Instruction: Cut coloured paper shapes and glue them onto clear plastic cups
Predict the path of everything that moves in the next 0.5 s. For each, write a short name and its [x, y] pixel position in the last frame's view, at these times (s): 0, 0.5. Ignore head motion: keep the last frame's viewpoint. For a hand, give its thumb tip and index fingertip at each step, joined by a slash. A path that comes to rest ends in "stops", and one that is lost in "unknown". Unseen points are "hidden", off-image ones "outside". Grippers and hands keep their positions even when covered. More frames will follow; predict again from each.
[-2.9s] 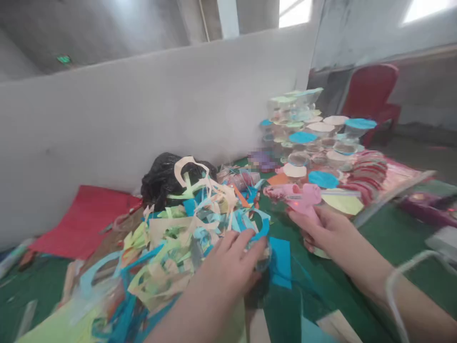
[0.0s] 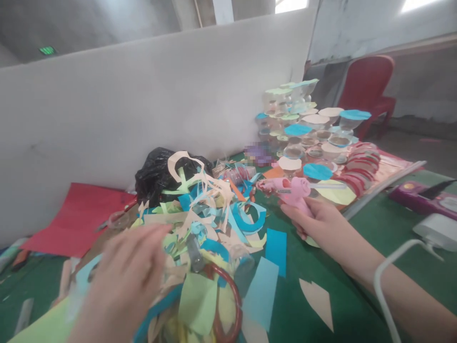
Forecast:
clear plastic cup: [243, 267] [252, 262]
left hand: [160, 256]/[174, 235] [238, 256]/[239, 257]

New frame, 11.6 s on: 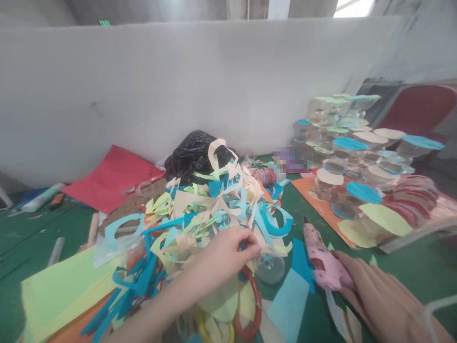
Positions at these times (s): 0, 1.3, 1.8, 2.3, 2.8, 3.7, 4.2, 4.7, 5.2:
pink hot glue gun: [326, 268] [351, 309] stops
clear plastic cup: [270, 266] [158, 338] outside outside outside hidden hidden hidden hidden
light green paper cutout: [221, 302] [221, 302] [218, 297] [228, 328] outside outside outside outside outside
left hand: [260, 245]/[259, 256] [138, 317]/outside outside outside outside outside outside outside outside
right hand: [335, 284]/[327, 259] [284, 305]/[271, 301] [218, 286]/[222, 287] [233, 289]/[238, 294] [222, 336]/[238, 318] outside outside outside outside

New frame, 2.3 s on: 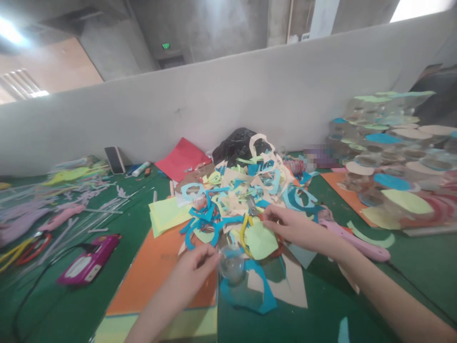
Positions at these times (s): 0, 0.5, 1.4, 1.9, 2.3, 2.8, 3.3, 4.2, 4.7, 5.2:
light green paper cutout: [261, 240] [263, 244] [225, 260] [226, 261] [226, 261] [215, 267] stops
left hand: [223, 252]/[210, 270] [212, 251]/[210, 268] [213, 260]/[205, 281] [213, 259]/[203, 282] [214, 259]/[203, 282] [204, 251]/[198, 281] [202, 251]/[198, 279] [201, 251]/[203, 271] [201, 253]/[204, 265] [204, 262]/[208, 255]
right hand: [265, 222]/[267, 227] [261, 225]/[269, 229] [240, 245]/[243, 247] [241, 249]/[241, 252] [242, 247]/[243, 252] [219, 301]/[210, 254] [220, 323]/[210, 259] [219, 321]/[211, 260] [219, 324]/[207, 265] [222, 297]/[212, 259]

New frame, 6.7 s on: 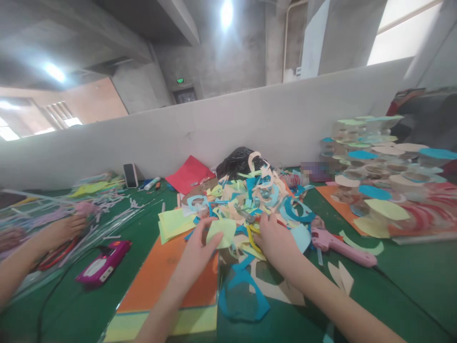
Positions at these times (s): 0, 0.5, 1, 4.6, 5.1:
light green paper cutout: [222, 232] [210, 215] [200, 199] [217, 203] [215, 202]
scissors with red and yellow handles: [254, 233] [254, 223] stops
right hand: [264, 231]/[263, 224] [252, 222]/[259, 226] [247, 229]/[256, 224] [240, 234]/[253, 237] [237, 230]/[257, 237]

